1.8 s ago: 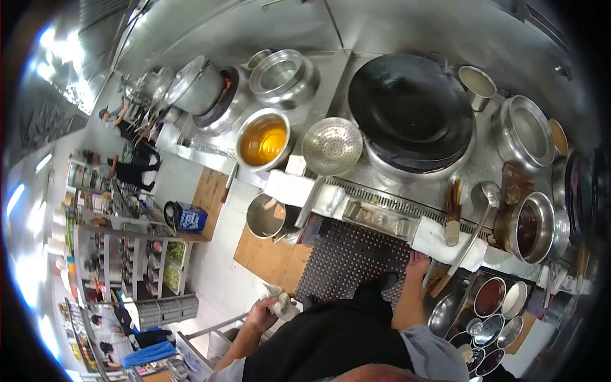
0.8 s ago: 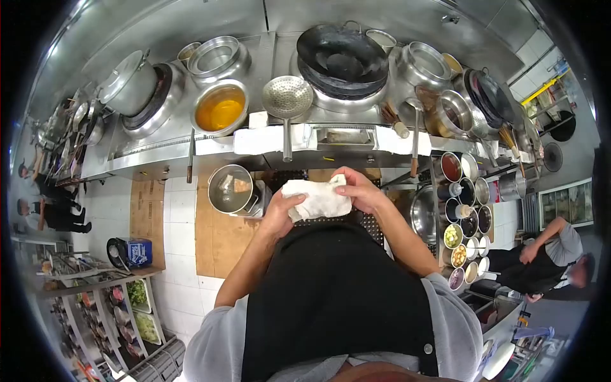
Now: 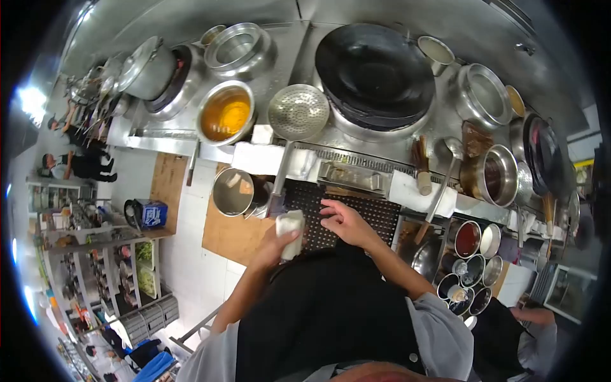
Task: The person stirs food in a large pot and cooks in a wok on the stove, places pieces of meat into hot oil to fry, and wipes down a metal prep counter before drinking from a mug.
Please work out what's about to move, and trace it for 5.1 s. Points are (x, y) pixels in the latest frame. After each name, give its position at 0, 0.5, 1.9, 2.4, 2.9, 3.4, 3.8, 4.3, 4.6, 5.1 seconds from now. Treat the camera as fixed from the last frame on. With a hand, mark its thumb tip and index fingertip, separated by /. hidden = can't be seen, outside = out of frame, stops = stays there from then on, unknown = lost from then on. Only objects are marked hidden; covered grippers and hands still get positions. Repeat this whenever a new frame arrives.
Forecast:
white cloth: (290, 232) (196, 259) (137, 188) (170, 170) hidden hidden hidden (144, 165) (111, 105) (126, 61)
left hand: (297, 229)/(300, 219) (202, 265)/(200, 253) (139, 187)/(142, 186) (173, 156)/(177, 157) (183, 154)/(187, 157) (181, 155)/(184, 159) (172, 158)/(175, 159) (145, 164)/(148, 164) (110, 107)/(113, 101) (124, 62)/(125, 51)
right hand: (324, 221)/(324, 200) (247, 240)/(252, 227) (195, 171)/(201, 173) (193, 146)/(198, 162) (192, 142)/(195, 156) (192, 153)/(197, 164) (195, 150)/(200, 165) (191, 150)/(199, 161) (185, 177)/(189, 181) (165, 161)/(171, 165)

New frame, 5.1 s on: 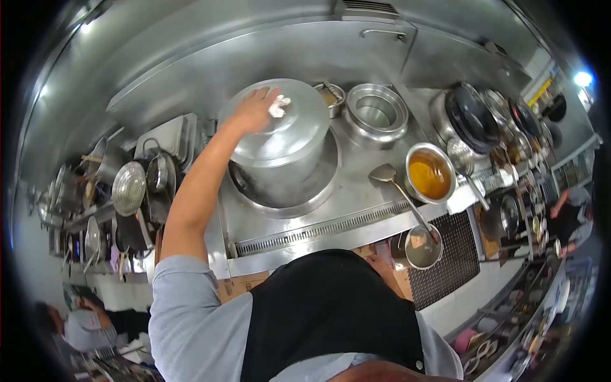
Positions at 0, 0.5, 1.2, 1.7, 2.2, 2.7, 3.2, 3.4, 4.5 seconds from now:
white cloth: (278, 106) (277, 104) (450, 137) (443, 168) (307, 234) (204, 151) (211, 147) stops
round aluminum pot lid: (275, 119) (272, 120) (435, 152) (432, 174) (426, 172) stops
long metal spatula: (406, 200) (406, 200) (406, 200) (408, 213) (396, 206) (352, 124) (300, 158) (287, 163) (313, 118)
left hand: (264, 107)/(273, 83) (269, 103)/(276, 96) (449, 140)/(448, 130) (439, 170)/(442, 161) (310, 222)/(314, 219) (195, 133)/(208, 144) (214, 135)/(216, 138) stops
right hand: (366, 256)/(369, 257) (379, 288)/(376, 294) (422, 278)/(420, 280) (426, 238)/(436, 226) (395, 246)/(395, 247) (377, 113)/(372, 97) (278, 126)/(289, 151) (265, 167)/(273, 178) (304, 73)/(313, 91)

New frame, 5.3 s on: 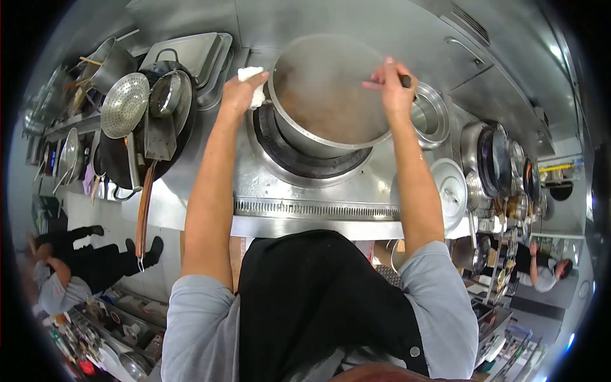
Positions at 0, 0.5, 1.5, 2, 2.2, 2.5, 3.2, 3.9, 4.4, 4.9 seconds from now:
long metal spatula: (384, 84) (436, 87) (411, 105) (358, 71) (313, 121) (401, 117) (348, 138) (383, 108) (360, 133) (397, 135)

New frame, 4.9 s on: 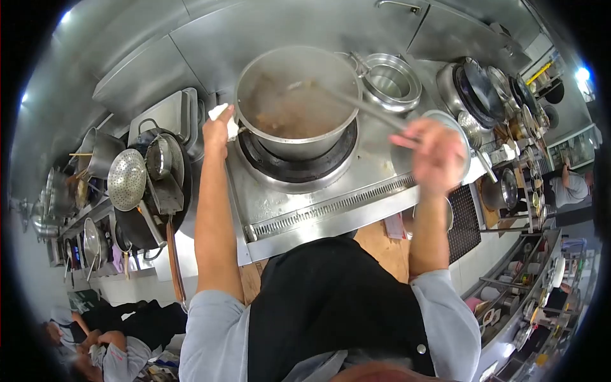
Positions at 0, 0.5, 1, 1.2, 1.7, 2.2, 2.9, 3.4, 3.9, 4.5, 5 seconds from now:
white cloth: (225, 119) (219, 123) (365, 249) (354, 260) (358, 233) hidden hidden hidden hidden hidden hidden
long metal spatula: (363, 107) (418, 164) (383, 177) (376, 179) stops
left hand: (232, 106)/(230, 108) (214, 106)/(221, 112) (374, 244)/(366, 240) (353, 248)/(352, 249) (348, 220)/(352, 218) (347, 226)/(354, 218) (347, 227)/(350, 224) (349, 233)/(352, 232) (351, 236)/(354, 236) stops
right hand: (453, 144)/(431, 146) (459, 174)/(450, 178) (417, 221)/(420, 209) (438, 224)/(439, 214) (450, 224)/(448, 221) (457, 227)/(456, 231) (464, 225)/(463, 230) (459, 225)/(459, 229) (456, 224)/(456, 228) (458, 221)/(458, 224) (456, 218)/(458, 220)

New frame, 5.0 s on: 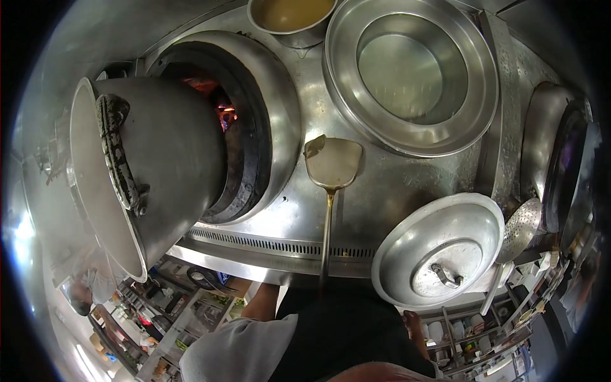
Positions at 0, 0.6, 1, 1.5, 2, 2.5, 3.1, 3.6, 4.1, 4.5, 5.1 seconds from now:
white cloth: hidden hidden hidden hidden (280, 288) (450, 329) (460, 289) outside (79, 248) (73, 176) (438, 369)
round aluminum pot lid: (438, 252) (438, 252) (438, 252) (438, 252) (438, 252) (444, 262) (441, 240) (384, 370) (115, 234) (108, 182) (93, 197)
left hand: (277, 257)/(285, 254) (276, 256)/(284, 253) (275, 256)/(283, 252) (276, 250)/(278, 247) (281, 286)/(280, 275) (446, 330)/(472, 324) (457, 289)/(467, 285) outside (77, 256)/(62, 233) (69, 186)/(56, 152) (445, 377)/(455, 365)
right hand: (405, 309)/(404, 314) (401, 313)/(403, 316) (399, 315)/(399, 314) (404, 309)/(402, 308) (403, 321)/(401, 318) (395, 347)/(393, 344) (384, 346)/(383, 342) (392, 324)/(396, 323) (374, 324)/(376, 325) (376, 333)/(373, 333) (402, 350)/(400, 346)

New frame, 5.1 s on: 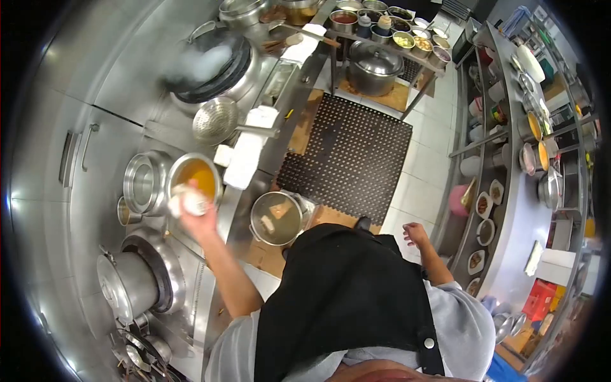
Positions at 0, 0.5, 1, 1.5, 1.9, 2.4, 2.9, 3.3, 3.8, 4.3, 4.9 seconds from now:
white cloth: (189, 201) (239, 91) (232, 76) (227, 73) (205, 87) (212, 37) (196, 93) (223, 72) (280, 57) (289, 6) (286, 6)
black wok: (207, 63) (207, 63) (208, 64) (207, 59) (199, 64) (213, 39) (204, 68) (207, 61) stops
long steel ladle: (304, 32) (304, 32) (304, 32) (297, 31) (280, 14) (252, 15) (297, 24) (299, 36) stops
left hand: (178, 196)/(180, 188) (222, 90)/(239, 80) (227, 70)/(228, 71) (224, 68)/(226, 69) (209, 81)/(206, 84) (215, 38)/(199, 39) (199, 86)/(197, 91) (218, 66)/(223, 70) (278, 51)/(273, 55) outside/(289, 5) (290, 3)/(289, 7)
right hand: (403, 224)/(403, 226) (413, 191)/(411, 193) (387, 98)/(387, 103) (324, 37)/(324, 43) (312, 19)/(311, 19) (269, 22)/(263, 16) (325, 31)/(317, 21) (318, 16)/(315, 14) outside outside outside

